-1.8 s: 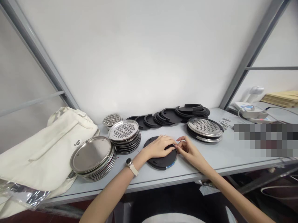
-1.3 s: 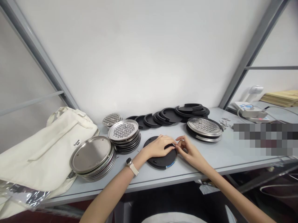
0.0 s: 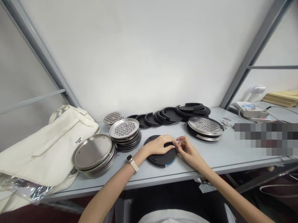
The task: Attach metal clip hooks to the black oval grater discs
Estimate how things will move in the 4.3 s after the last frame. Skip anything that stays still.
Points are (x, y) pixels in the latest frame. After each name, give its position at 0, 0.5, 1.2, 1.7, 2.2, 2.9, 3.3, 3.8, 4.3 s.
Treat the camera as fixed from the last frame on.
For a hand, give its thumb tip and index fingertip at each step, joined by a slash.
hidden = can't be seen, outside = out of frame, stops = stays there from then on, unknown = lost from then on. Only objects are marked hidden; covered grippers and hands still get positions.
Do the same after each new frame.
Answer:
left hand: (175, 147)/(179, 147) (175, 148)/(179, 147) (175, 148)/(179, 147) (175, 148)/(179, 138) (172, 148)/(174, 141) (172, 148)/(172, 144) stops
right hand: (176, 144)/(177, 141) (176, 143)/(178, 141) (176, 143)/(179, 142) (176, 144)/(178, 142) (175, 146)/(172, 142) (174, 147)/(173, 144) (174, 146)/(175, 143) (175, 146)/(174, 146) (174, 145)/(176, 148)

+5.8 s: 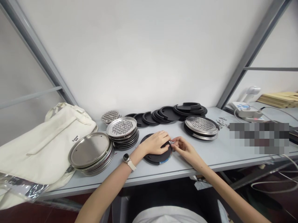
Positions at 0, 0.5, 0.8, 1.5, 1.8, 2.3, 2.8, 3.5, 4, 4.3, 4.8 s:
small metal clip hook: (171, 142) (171, 143) (170, 142) (171, 143) (171, 143) (171, 143) (170, 142) (166, 137) stops
left hand: (169, 145)/(170, 143) (169, 145)/(170, 143) (169, 146)/(168, 143) (170, 145)/(169, 143) (169, 145)/(169, 143) (169, 145)/(168, 143) (167, 145)/(168, 142) (163, 142)/(163, 139) stops
right hand: (172, 144)/(173, 142) (172, 144)/(171, 142) (172, 145)/(171, 142) (172, 145)/(171, 142) (172, 145)/(171, 142) (172, 144)/(171, 142) (171, 144)/(169, 141) (167, 138)/(166, 141) (167, 140)/(165, 141) stops

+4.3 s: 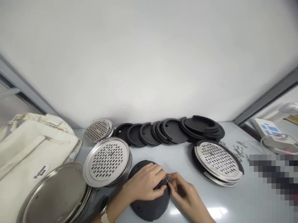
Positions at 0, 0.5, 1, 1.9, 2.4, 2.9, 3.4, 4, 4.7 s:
right hand: (168, 184)/(166, 180) (168, 185)/(166, 177) (170, 188)/(165, 177) (171, 187)/(164, 176) (171, 186)/(165, 177) (171, 184)/(174, 189) stops

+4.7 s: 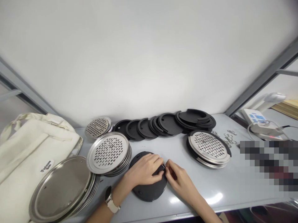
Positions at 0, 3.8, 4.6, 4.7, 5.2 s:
left hand: (161, 171)/(161, 168) (159, 201)/(164, 199) (162, 168)/(167, 162) (162, 168)/(168, 159) (161, 168)/(165, 163)

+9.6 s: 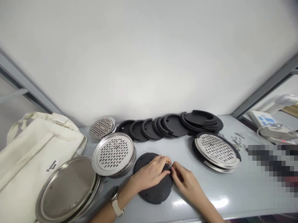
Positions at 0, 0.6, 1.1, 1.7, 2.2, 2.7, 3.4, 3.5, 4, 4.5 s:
left hand: (168, 172)/(173, 165) (169, 172)/(173, 165) (169, 172)/(174, 164) (167, 170)/(167, 166) (166, 170)/(166, 167) (166, 170)/(172, 164) (166, 171)/(171, 165) (166, 171)/(171, 165) (166, 171)/(171, 165) (165, 167)/(168, 162)
right hand: (172, 169)/(174, 176) (172, 169)/(175, 176) (172, 168)/(175, 176) (171, 167)/(175, 175) (169, 164)/(173, 172) (170, 168)/(170, 171) (170, 168)/(169, 172) (170, 168)/(170, 172) (170, 168)/(173, 175) (174, 164)/(176, 170)

